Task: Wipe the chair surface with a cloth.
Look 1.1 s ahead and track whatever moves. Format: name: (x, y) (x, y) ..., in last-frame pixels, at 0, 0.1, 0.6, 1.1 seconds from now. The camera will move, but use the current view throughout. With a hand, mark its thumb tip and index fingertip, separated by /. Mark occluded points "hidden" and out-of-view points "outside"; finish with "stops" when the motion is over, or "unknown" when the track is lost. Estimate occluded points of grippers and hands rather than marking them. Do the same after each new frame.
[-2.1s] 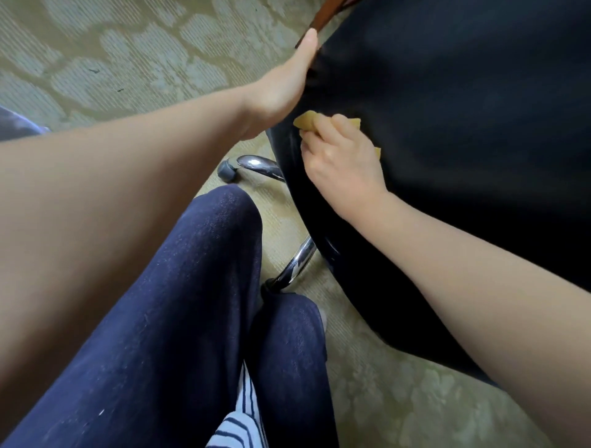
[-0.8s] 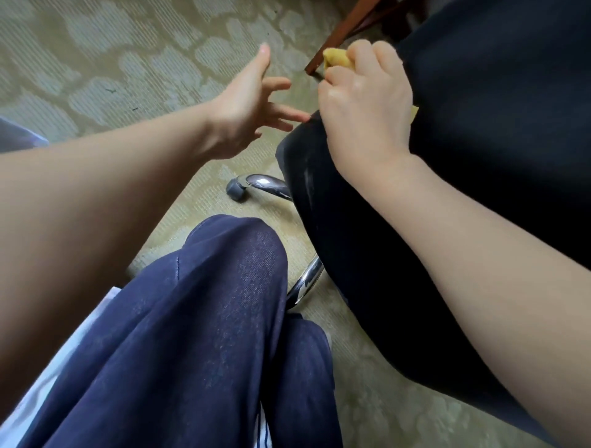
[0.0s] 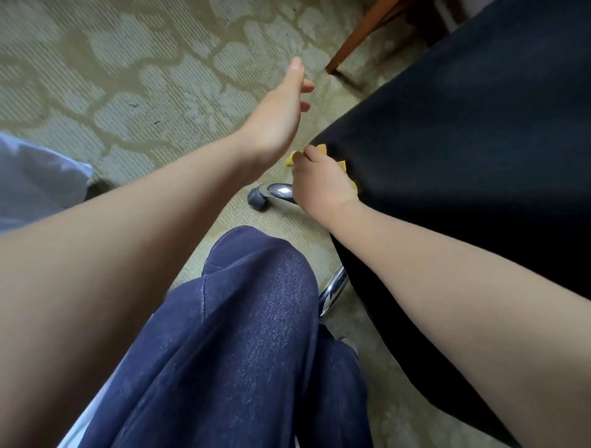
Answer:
yellow cloth: (321, 159) (328, 183) (451, 155) hidden
left hand: (295, 62)/(319, 86) (306, 56)/(330, 83) outside/(420, 24) unknown
right hand: (304, 191)/(303, 185) (314, 211)/(311, 205) (435, 198)/(424, 185) unknown

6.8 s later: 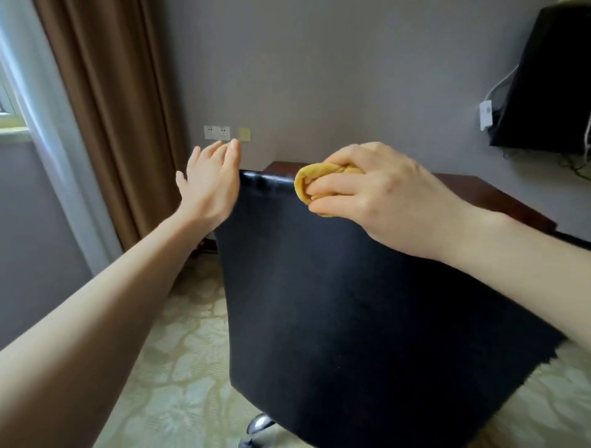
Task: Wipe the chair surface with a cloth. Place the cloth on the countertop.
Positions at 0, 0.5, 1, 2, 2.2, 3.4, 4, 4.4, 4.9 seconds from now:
yellow cloth: (323, 177) (245, 168) (189, 162) (524, 218) (540, 218) outside outside outside outside
left hand: (230, 139)/(239, 146) (172, 126)/(216, 148) (181, 83)/(216, 115) (527, 238)/(483, 224) (533, 243)/(493, 228) outside outside outside outside

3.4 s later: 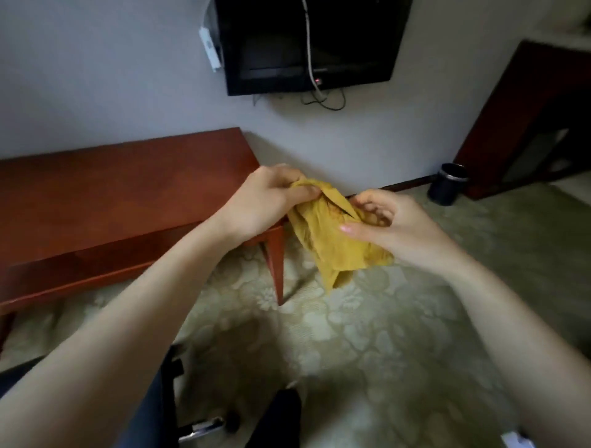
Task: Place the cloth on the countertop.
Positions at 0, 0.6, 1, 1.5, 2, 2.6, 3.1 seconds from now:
yellow cloth: (332, 233) (433, 125) (500, 104) (558, 73) (574, 53) outside outside
left hand: (318, 188)/(310, 205) (442, 112)/(435, 116) (503, 90)/(501, 95) (569, 55)/(581, 48) outside outside outside
right hand: (335, 222)/(338, 213) (470, 100)/(466, 113) (536, 76)/(534, 79) (576, 68)/(581, 63) (578, 58)/(583, 50) outside outside

